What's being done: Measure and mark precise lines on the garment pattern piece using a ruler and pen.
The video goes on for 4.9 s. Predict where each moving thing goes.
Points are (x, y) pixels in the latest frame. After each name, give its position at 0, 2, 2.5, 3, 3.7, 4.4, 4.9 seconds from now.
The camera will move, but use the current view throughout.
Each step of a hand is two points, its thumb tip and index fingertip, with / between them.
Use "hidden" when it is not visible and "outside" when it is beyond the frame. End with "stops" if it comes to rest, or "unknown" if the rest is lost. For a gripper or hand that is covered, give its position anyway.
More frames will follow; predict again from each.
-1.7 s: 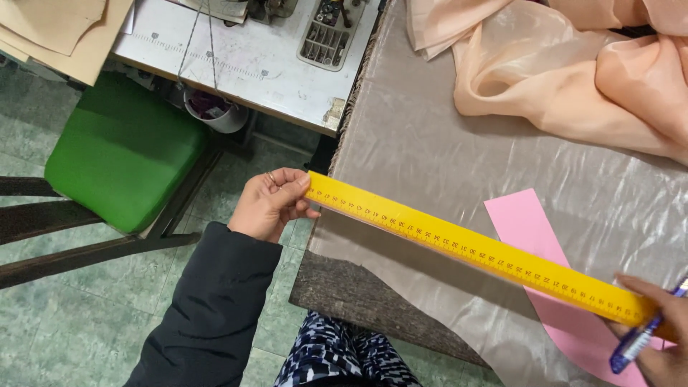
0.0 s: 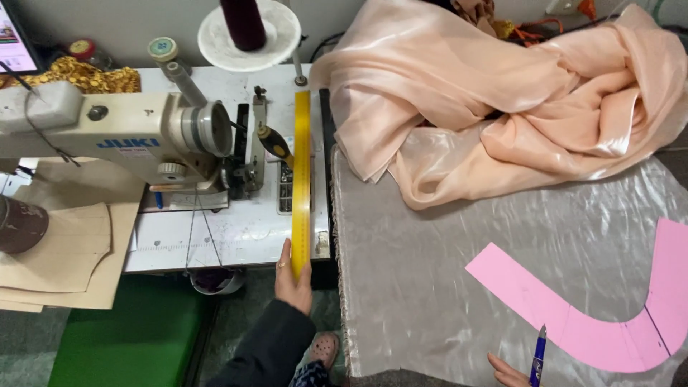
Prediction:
yellow ruler: (301, 185) (292, 225) (245, 209) (275, 177) (277, 170) stops
blue pen: hidden hidden (493, 375) outside outside stops
left hand: (305, 264)/(286, 241) (251, 318)/(261, 299) (242, 278)/(241, 256) (263, 228)/(255, 211) (341, 292)/(356, 311) (345, 305)/(359, 318) (346, 304)/(359, 318)

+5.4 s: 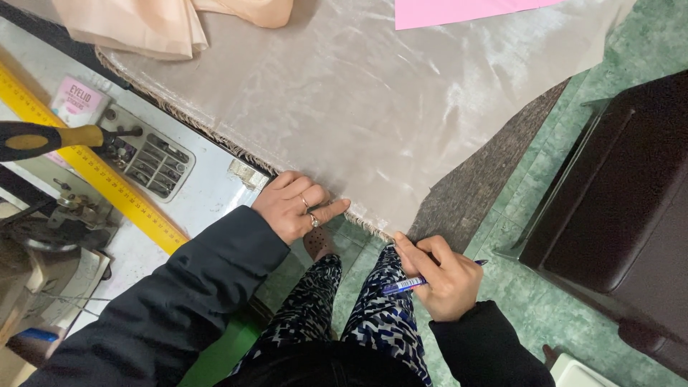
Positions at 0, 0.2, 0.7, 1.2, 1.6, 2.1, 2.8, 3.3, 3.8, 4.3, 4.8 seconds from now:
blue pen: (428, 279) (428, 279) (429, 278) (429, 279) (428, 279) (430, 280) (431, 280) (430, 281) (431, 284) (433, 284) (489, 258)
left hand: (323, 202)/(347, 198) (325, 200)/(348, 199) (323, 200)/(348, 201) (279, 178)/(300, 176) (290, 176)/(294, 164) (290, 173)/(290, 196) (293, 169)/(280, 190) (250, 142)/(253, 162) (252, 143)/(247, 167) (233, 155)/(231, 172) (193, 219)/(189, 225)
right hand: (415, 247)/(400, 235) (423, 247)/(400, 234) (422, 252)/(398, 238) (425, 248)/(400, 238) (433, 251)/(399, 237) (436, 259)/(400, 240) (436, 256)/(403, 240) (435, 258)/(402, 241) (410, 251)/(404, 238) (404, 254)/(404, 237) (473, 218)/(466, 210)

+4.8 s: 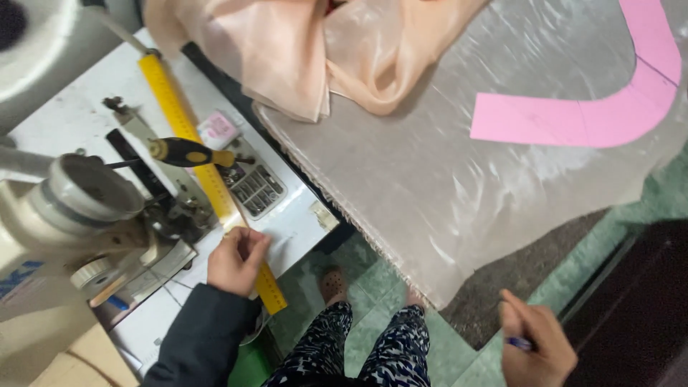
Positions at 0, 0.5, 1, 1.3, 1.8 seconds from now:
yellow ruler: (211, 181) (213, 188) (180, 188) (217, 247) (357, 349)
blue pen: (519, 344) (640, 284) outside outside outside
left hand: (267, 239)/(261, 243) (268, 259)/(232, 251) (251, 276)/(243, 284) (297, 341)/(291, 348) outside
right hand: (509, 304)/(505, 295) (611, 243)/(593, 244) (679, 212)/(658, 212) outside/(671, 214) outside

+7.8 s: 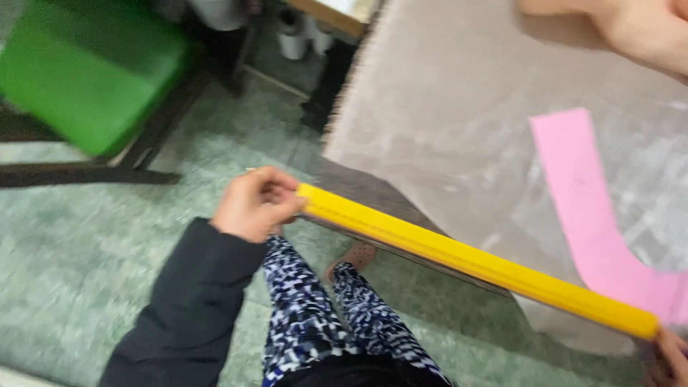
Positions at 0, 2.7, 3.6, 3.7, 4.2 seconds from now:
yellow ruler: (473, 263) (460, 260) (399, 249) (408, 250) (427, 256)
blue pen: hidden hidden (587, 337) (580, 334) (658, 368)
left hand: (305, 203)/(296, 188) (306, 210)/(296, 189) (460, 289)/(485, 281) (504, 320)/(533, 311) (539, 355)/(539, 329)

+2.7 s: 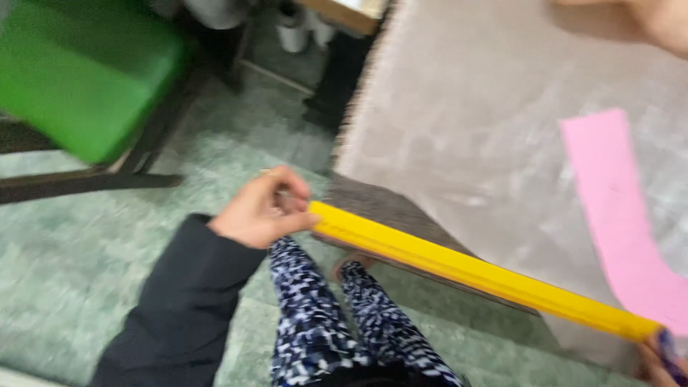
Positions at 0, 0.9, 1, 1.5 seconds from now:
yellow ruler: (482, 274) (413, 258) (424, 260) (444, 266)
blue pen: hidden (614, 351) (606, 347) outside
left hand: (316, 220)/(305, 197) (479, 302)/(506, 293) (526, 334)/(558, 324) (562, 368)/(561, 340)

